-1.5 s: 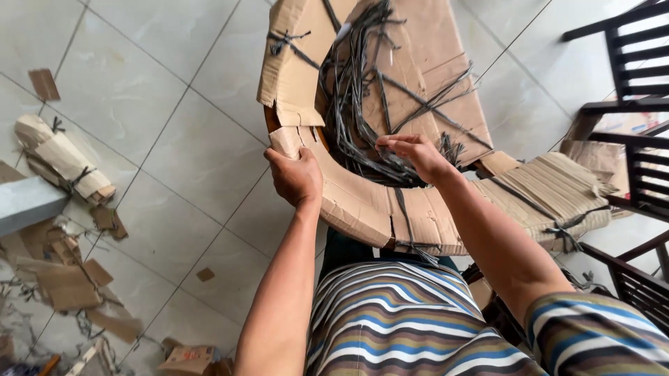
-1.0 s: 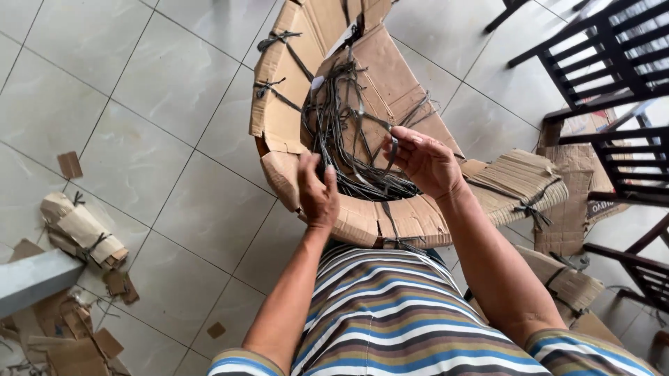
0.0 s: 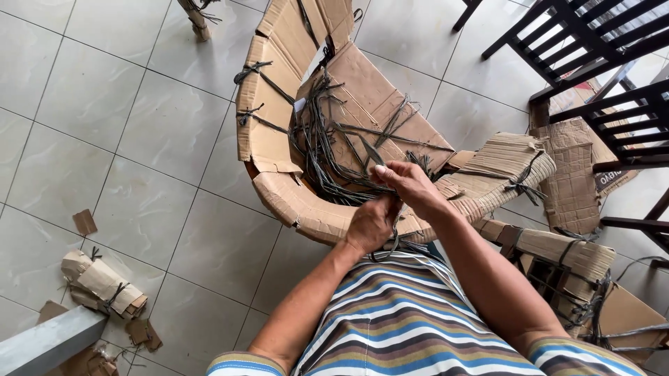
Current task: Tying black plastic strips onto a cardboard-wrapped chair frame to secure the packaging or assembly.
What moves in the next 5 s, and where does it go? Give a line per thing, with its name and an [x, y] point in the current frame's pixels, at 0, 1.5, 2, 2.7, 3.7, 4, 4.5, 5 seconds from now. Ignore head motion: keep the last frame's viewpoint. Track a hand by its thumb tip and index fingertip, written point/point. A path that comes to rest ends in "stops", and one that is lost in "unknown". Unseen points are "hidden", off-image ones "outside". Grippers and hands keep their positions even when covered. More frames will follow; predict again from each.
black plastic strip: [391, 198] [456, 208] [462, 272] [413, 203] [453, 234] [455, 237] [466, 226] [467, 231]
left hand: [396, 201]/[396, 209] [467, 201]/[473, 209] [417, 205]/[415, 205] [413, 199]/[409, 208] [431, 187]/[430, 193] [452, 194]/[451, 200] [473, 223]/[472, 225] [463, 227]/[464, 228]
right hand: [380, 165]/[374, 181] [454, 230]/[460, 205] [494, 290]/[484, 291] [435, 257]/[431, 264] [460, 250]/[451, 257] [463, 257]/[452, 262] [475, 237]/[469, 227] [488, 228]/[478, 227]

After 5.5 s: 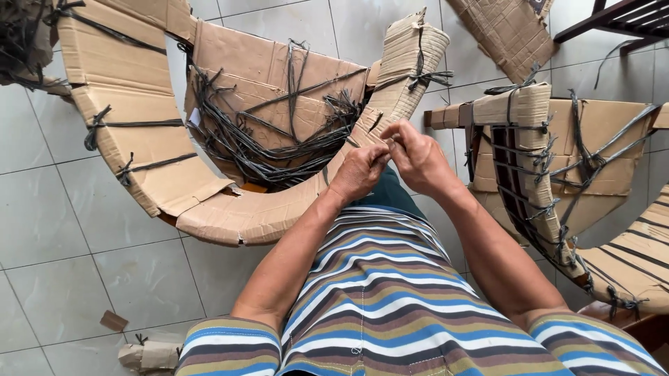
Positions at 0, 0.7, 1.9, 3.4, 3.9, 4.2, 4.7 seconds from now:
left hand: [389, 153]/[394, 155] [386, 135]/[379, 154] [383, 132]/[378, 145] [373, 153]/[366, 160] [393, 154]/[394, 147] [389, 149]/[389, 149] [388, 141]/[385, 141]
right hand: [393, 147]/[384, 139] [400, 140]/[404, 154] [384, 151]/[389, 132] [412, 172]/[409, 178] [409, 144]/[412, 157] [402, 123]/[396, 117] [390, 145]/[386, 145]

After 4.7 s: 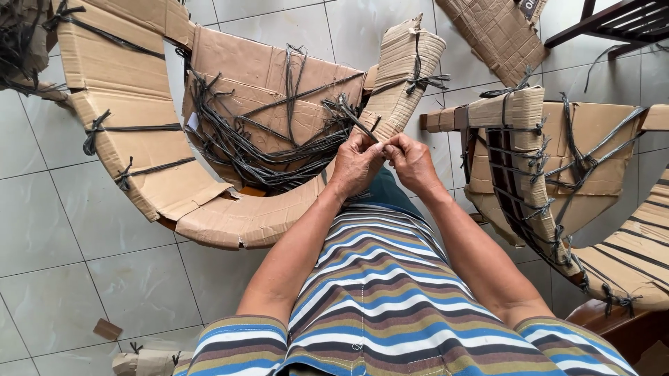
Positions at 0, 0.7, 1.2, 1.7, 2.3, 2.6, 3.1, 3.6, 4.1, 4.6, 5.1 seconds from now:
black plastic strip: hidden hidden hidden hidden hidden hidden hidden hidden hidden [277, 180] [251, 165]
left hand: [386, 142]/[383, 143] [379, 152]/[371, 128] [375, 153]/[371, 127] [376, 151]/[374, 150] [381, 155]/[374, 156] [370, 160]/[365, 163] [326, 190]/[321, 195] [264, 198]/[265, 212] [258, 200]/[257, 211] [245, 201]/[253, 213] [251, 198]/[255, 208]
right hand: [388, 146]/[384, 147] [384, 144]/[386, 142] [381, 150]/[379, 147] [380, 153]/[381, 156] [381, 150]/[384, 153] [388, 144]/[392, 150] [424, 147]/[423, 151] [383, 84]/[382, 90] [287, 167]/[288, 169] [283, 190]/[281, 183] [254, 170]/[259, 169]

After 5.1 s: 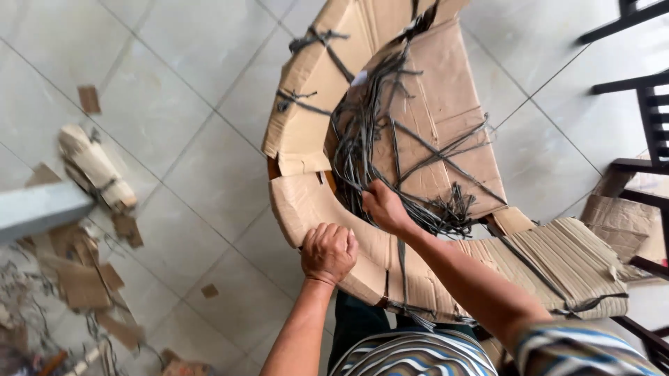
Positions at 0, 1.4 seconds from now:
black plastic strip: [368, 186] [399, 330]
right hand: [366, 195]/[368, 195] outside

